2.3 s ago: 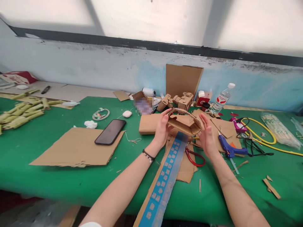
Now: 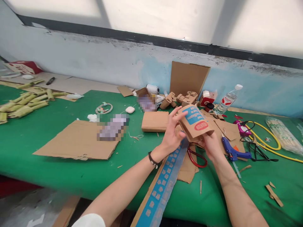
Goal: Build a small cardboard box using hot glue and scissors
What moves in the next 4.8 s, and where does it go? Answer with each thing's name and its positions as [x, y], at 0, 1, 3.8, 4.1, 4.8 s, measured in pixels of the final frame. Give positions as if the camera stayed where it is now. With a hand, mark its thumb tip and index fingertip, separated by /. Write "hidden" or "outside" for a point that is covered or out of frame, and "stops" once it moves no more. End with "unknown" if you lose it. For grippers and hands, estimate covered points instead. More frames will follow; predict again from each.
folded cardboard piece with blue and red print: [195, 122] [184, 144] [180, 141] [179, 140] [192, 122]
left hand: [185, 131]/[186, 112] [184, 127]/[181, 125] [184, 125]/[184, 123] [185, 125]/[183, 125] [178, 115]/[179, 107]
right hand: [197, 128]/[196, 127] [193, 132]/[191, 128] [193, 130]/[190, 130] [192, 132]/[190, 131] unknown

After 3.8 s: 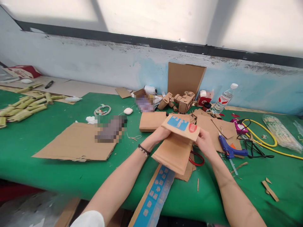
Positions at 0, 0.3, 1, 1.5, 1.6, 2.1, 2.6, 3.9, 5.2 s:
folded cardboard piece with blue and red print: [177, 140] [176, 139] [188, 122] [190, 123] [189, 125] [188, 124] [180, 125] [191, 128] [193, 133]
left hand: [181, 124]/[181, 122] [181, 124]/[180, 124] [174, 115]/[175, 107] [179, 118]/[182, 110] [181, 120]/[183, 112] [182, 120]/[180, 108] [180, 119]/[171, 116] [193, 147]/[182, 133] [192, 149]/[187, 136]

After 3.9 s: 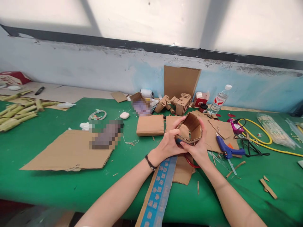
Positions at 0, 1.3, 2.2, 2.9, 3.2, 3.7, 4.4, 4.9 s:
left hand: [192, 149]/[180, 136] [191, 151]/[185, 139] [188, 143]/[178, 121] [186, 141]/[178, 123] [188, 144]/[180, 125] [185, 139]/[177, 124] [184, 140]/[176, 124] [183, 139]/[174, 122]
right hand: [180, 140]/[199, 119] [198, 143]/[202, 116] [198, 136]/[204, 115] [195, 139]/[204, 114] [195, 138]/[204, 114] [190, 133]/[198, 116] [194, 131]/[194, 119] [193, 131]/[194, 118]

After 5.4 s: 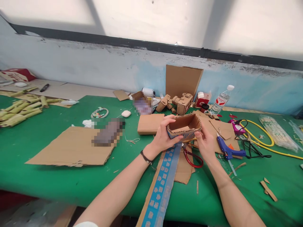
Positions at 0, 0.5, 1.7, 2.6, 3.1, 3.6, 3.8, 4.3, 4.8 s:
folded cardboard piece with blue and red print: [184, 129] [185, 127] [180, 123] [169, 113] [170, 112] [167, 112] [169, 112] [172, 117] [182, 128]
blue hot glue gun: [225, 148] [225, 148] [225, 148] [225, 148] [224, 149] [218, 137] [196, 133] [213, 130] hidden
left hand: [182, 137]/[175, 121] [183, 137]/[173, 115] [181, 126]/[169, 119] [156, 108]/[163, 109] [156, 109]/[166, 109] [154, 109]/[162, 108] [155, 108]/[161, 107] [168, 114]/[158, 111] [177, 120]/[170, 116]
right hand: [194, 130]/[196, 117] [193, 131]/[196, 117] [184, 135]/[198, 116] [232, 146]/[224, 136] [228, 141]/[231, 132] [210, 144]/[207, 143] [195, 139]/[193, 139] [210, 136]/[203, 135] unknown

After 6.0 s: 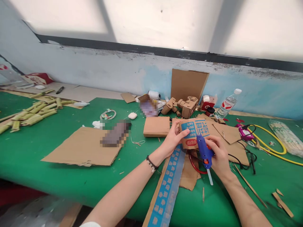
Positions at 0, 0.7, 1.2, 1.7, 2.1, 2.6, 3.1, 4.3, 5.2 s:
folded cardboard piece with blue and red print: [193, 134] [194, 134] [193, 133] [193, 134] [191, 134] [190, 134] [191, 135] [190, 138] [183, 131]
blue hot glue gun: [204, 150] [214, 147] [216, 149] [215, 150] [210, 150] [207, 150] [209, 150] [207, 155] [207, 155]
left hand: [191, 129]/[185, 123] [185, 124]/[185, 120] [185, 124]/[186, 119] [184, 124]/[185, 119] [184, 124]/[184, 120] [182, 123]/[183, 118] [184, 125]/[185, 120] [183, 126]/[189, 118] [178, 121]/[181, 112]
right hand: [206, 147]/[201, 142] [205, 145]/[205, 141] [204, 147]/[204, 140] [204, 145]/[203, 140] [201, 148]/[201, 142] [201, 148]/[200, 142] [200, 149]/[201, 142] [198, 152]/[199, 147] unknown

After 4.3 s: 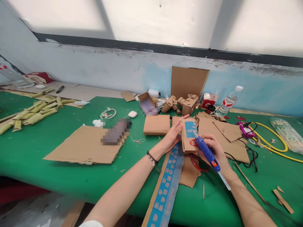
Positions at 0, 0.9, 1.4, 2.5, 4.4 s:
folded cardboard piece with blue and red print: [190, 136] [183, 128] [182, 127] [183, 127] [179, 122]
left hand: [183, 124]/[189, 116] [177, 118]/[180, 110] [175, 120]/[178, 113] [178, 123]/[175, 125] [171, 116]/[172, 116]

